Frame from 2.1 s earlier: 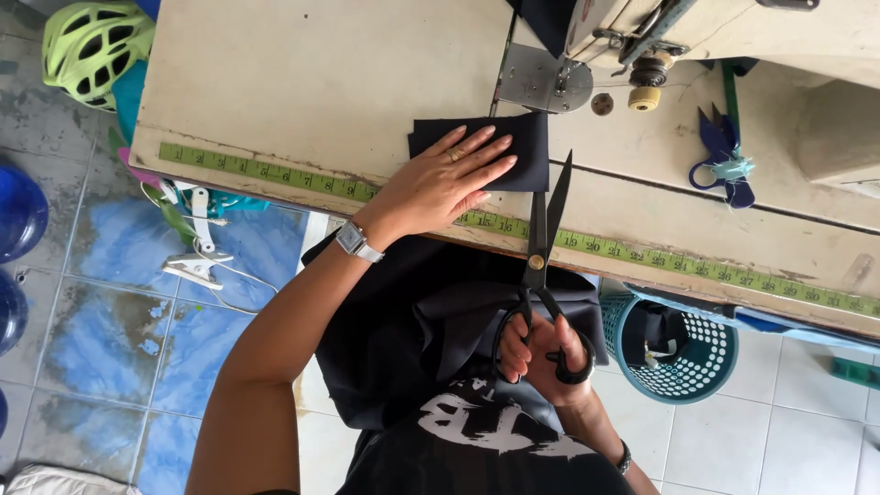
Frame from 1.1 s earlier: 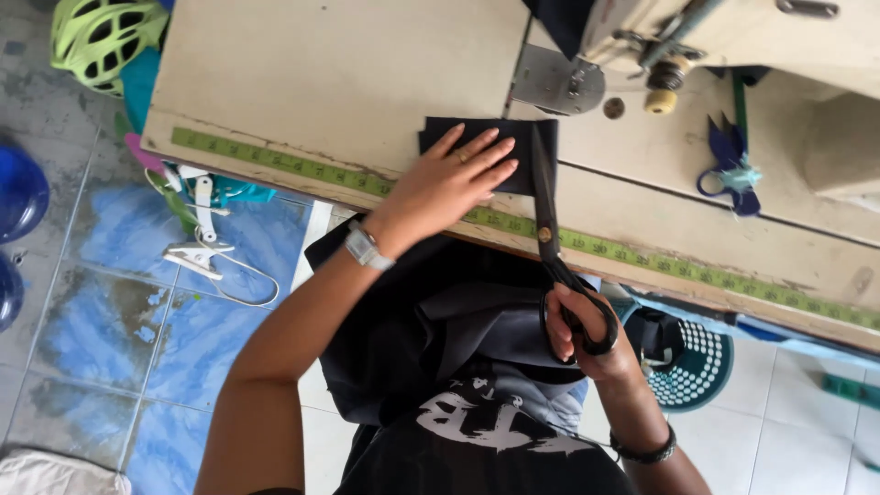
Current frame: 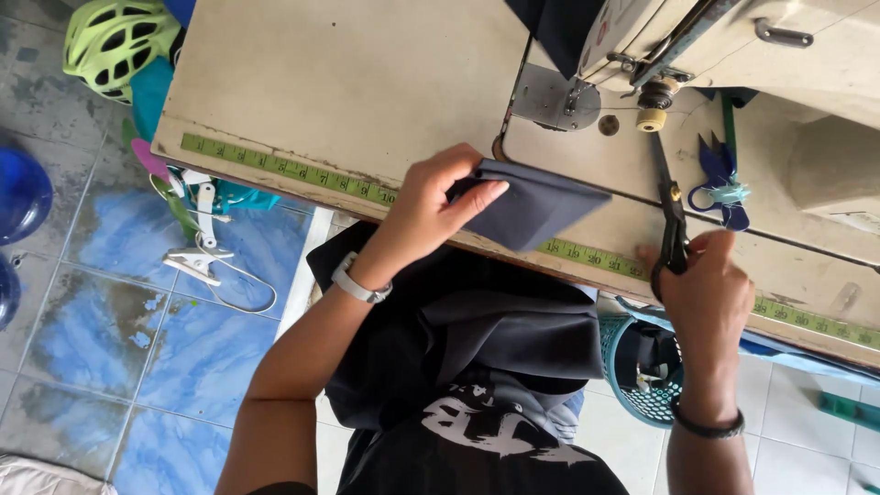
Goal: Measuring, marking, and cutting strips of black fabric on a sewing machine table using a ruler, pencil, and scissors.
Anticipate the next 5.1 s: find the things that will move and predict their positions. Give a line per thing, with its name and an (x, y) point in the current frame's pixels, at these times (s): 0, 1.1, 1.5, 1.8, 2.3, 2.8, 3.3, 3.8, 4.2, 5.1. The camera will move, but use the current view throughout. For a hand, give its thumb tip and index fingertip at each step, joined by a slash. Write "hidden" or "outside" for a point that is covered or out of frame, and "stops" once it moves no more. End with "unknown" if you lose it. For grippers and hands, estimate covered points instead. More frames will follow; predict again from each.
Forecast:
large black tailor's scissors: (674, 213) (676, 203) (676, 203) (676, 203) (676, 203) (676, 203) (664, 202) (594, 387) (570, 366) (565, 334)
black fabric strip with red mark: (525, 203) (528, 277) (526, 272) (516, 243) (520, 201) stops
left hand: (501, 189)/(493, 189) (529, 238)/(540, 266) (524, 238)/(534, 241) (479, 181)/(492, 188) (459, 209)/(464, 209) (538, 206)/(527, 191) (541, 204)/(550, 158) (544, 208)/(551, 160) (548, 208)/(556, 160) (551, 207)/(558, 159)
right hand: (638, 255)/(688, 261) (558, 248)/(567, 248) (537, 264)/(558, 257) (553, 284)/(571, 273) (564, 239)/(556, 233) (541, 266)/(540, 233) (641, 261)/(671, 244) (575, 436)/(562, 440) (568, 414)/(553, 424) (559, 387)/(540, 391)

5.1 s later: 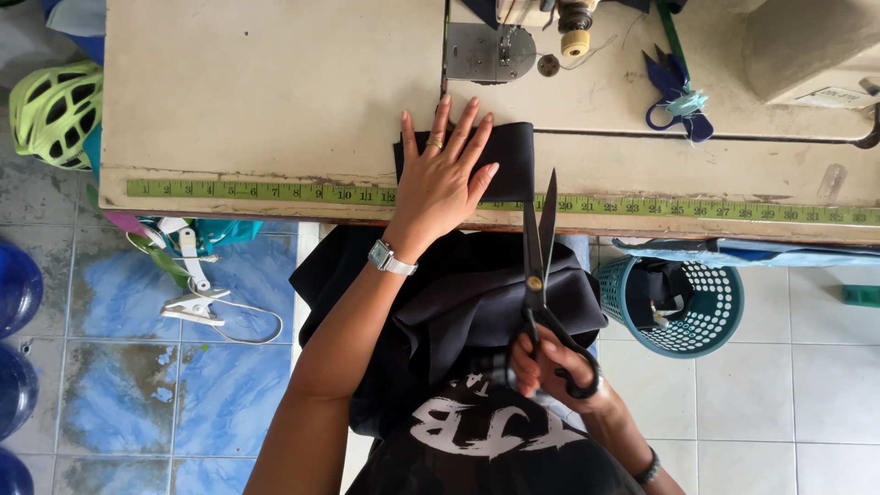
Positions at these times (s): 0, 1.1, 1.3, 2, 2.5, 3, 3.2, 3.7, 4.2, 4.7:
large black tailor's scissors: (535, 292) (512, 255) (516, 233) (665, 157) (625, 126) (625, 119) (627, 119) (631, 122) (639, 75) (648, 112)
black fabric strip with red mark: (466, 165) (468, 166) (471, 165) (501, 139) (501, 139) (501, 139) (501, 139) (501, 139) (501, 139) (483, 138)
blue thread snips: (678, 98) (678, 98) (678, 98) (678, 98) (678, 98) (678, 98) (678, 98) (678, 98) (670, 36) (674, 35)
left hand: (498, 166)/(492, 115) (487, 170)/(481, 117) (487, 172)/(481, 120) (477, 101)/(492, 77) unknown
right hand: (545, 345)/(530, 354) (527, 308)/(515, 319) (537, 286)/(515, 296) (644, 207)/(672, 214) (608, 177)/(643, 189) (606, 168)/(643, 180) (607, 168)/(644, 180) (612, 165)/(648, 179) (603, 120)/(650, 95) (562, 183)/(606, 115)

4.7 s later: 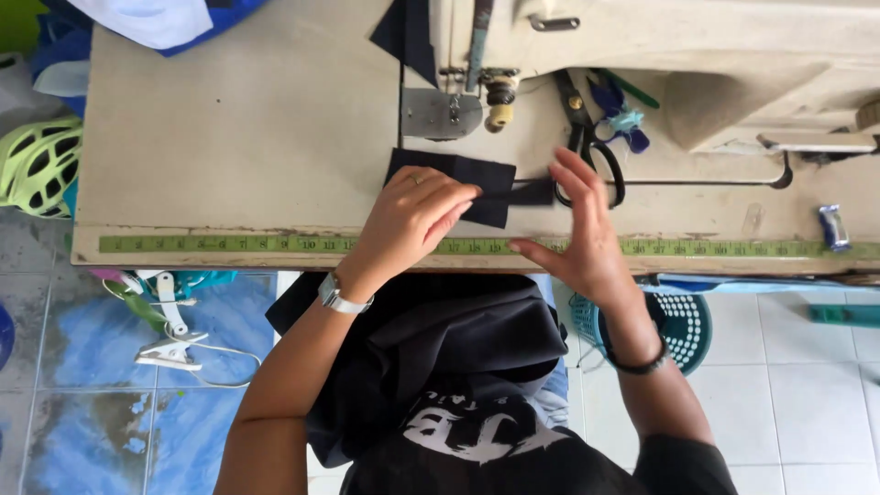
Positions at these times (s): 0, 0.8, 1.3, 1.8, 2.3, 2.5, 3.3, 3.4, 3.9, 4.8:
black fabric strip with red mark: (451, 188) (424, 214) (450, 246) (387, 203) (390, 205) (390, 205) (390, 205) (390, 205) (390, 205) (378, 226)
black fabric piece: (529, 193) (582, 185) stops
yellow ruler: hidden hidden hidden hidden hidden hidden (542, 287) (532, 292) (509, 300) (499, 256)
green pencil: (634, 91) (634, 91) (634, 91) (634, 91) (634, 91) (634, 91) (601, 83) (597, 82) (631, 92) (492, 259)
left hand: (465, 202)/(478, 191) (394, 213)/(397, 200) (424, 218)/(408, 175) (409, 202)/(403, 174) (411, 202)/(409, 178) (410, 200)/(410, 180) (426, 259)/(436, 255) (423, 267)/(434, 261) (411, 272)/(423, 268) (345, 217)/(323, 176)
right hand: (514, 234)/(545, 177) (589, 213)/(613, 189) (479, 226)/(485, 227) (860, 311)/(866, 303) outside outside (614, 90)/(621, 95) (609, 94)/(608, 96) (644, 116)/(633, 96) (481, 248)/(465, 238)

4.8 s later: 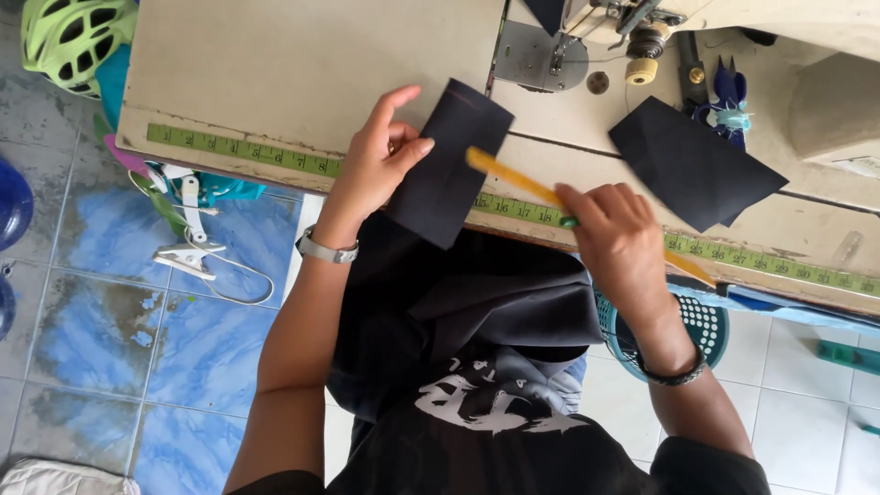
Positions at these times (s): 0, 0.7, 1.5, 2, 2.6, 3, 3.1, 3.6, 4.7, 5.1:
black fabric strip with red mark: (448, 162) (484, 206) (435, 176) (440, 175) stops
yellow ruler: (591, 220) (553, 139) (568, 190) (535, 178) (538, 175) (553, 170) (553, 171) (697, 245) (557, 165) (550, 158)
green pencil: (569, 223) (565, 139) (531, 172) (500, 165) (516, 161) (537, 145) (549, 136) (820, 319) (578, 176) (574, 175)
left hand: (427, 143)/(414, 91) (439, 222)/(449, 191) (433, 166)/(438, 143) (431, 162)/(437, 138) (431, 161)/(438, 137) (434, 168)/(441, 143) (437, 169)/(443, 144) (432, 165)/(438, 139) (444, 159)/(449, 134) (442, 155)/(447, 131)
right hand: (572, 208)/(558, 193) (520, 167)/(531, 172) (526, 180)/(527, 151) (498, 168)/(499, 139) (499, 173)/(524, 151) (531, 153)/(546, 144) (525, 168)/(548, 126) (793, 262)/(786, 280) (549, 173)/(560, 150) (545, 171)/(556, 148)

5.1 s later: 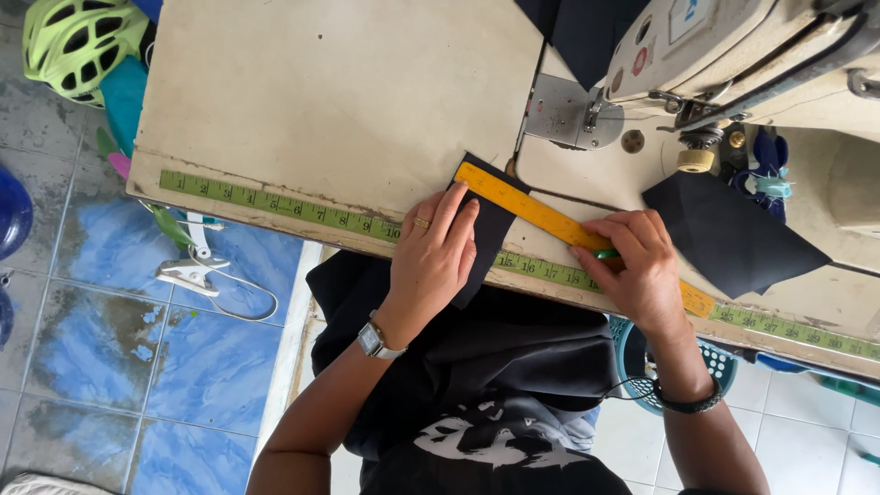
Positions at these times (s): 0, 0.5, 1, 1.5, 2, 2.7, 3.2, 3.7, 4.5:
green pencil: (606, 254) (605, 255) (652, 282) (549, 166) (542, 168) stops
left hand: (469, 230)/(475, 205) (470, 229)/(476, 204) (470, 222)/(485, 194) stops
right hand: (576, 246)/(589, 225) (574, 246)/(587, 224) (636, 267)/(618, 237) (528, 157)/(532, 160) (523, 156)/(520, 164) stops

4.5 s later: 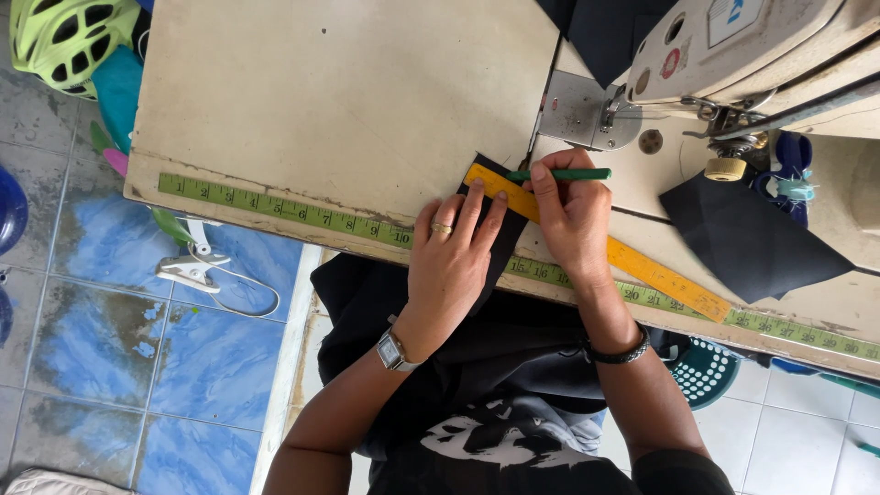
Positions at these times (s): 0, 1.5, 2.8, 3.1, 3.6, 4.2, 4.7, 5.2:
black fabric strip with red mark: (478, 231) (478, 231) (508, 183) stops
yellow ruler: (597, 243) (608, 255) (599, 274) (599, 278) (598, 279) (594, 276) (595, 276) (640, 312)
green pencil: (560, 175) (622, 278) (620, 297) (618, 298) (590, 255) (539, 238) (566, 243) (656, 344)
left hand: (478, 232)/(504, 196) (480, 238)/(509, 208) (482, 213)/(482, 188) (473, 243)/(481, 189) (472, 237)/(480, 190) (469, 231)/(491, 189) (470, 234)/(493, 190) (483, 199)/(490, 183)
right hand: (539, 161)/(535, 168) (618, 270)/(623, 249) (637, 286)/(614, 263) (636, 286)/(611, 263) (593, 236)/(549, 260) (510, 235)/(512, 241) (539, 234)/(539, 229) (672, 310)/(649, 314)

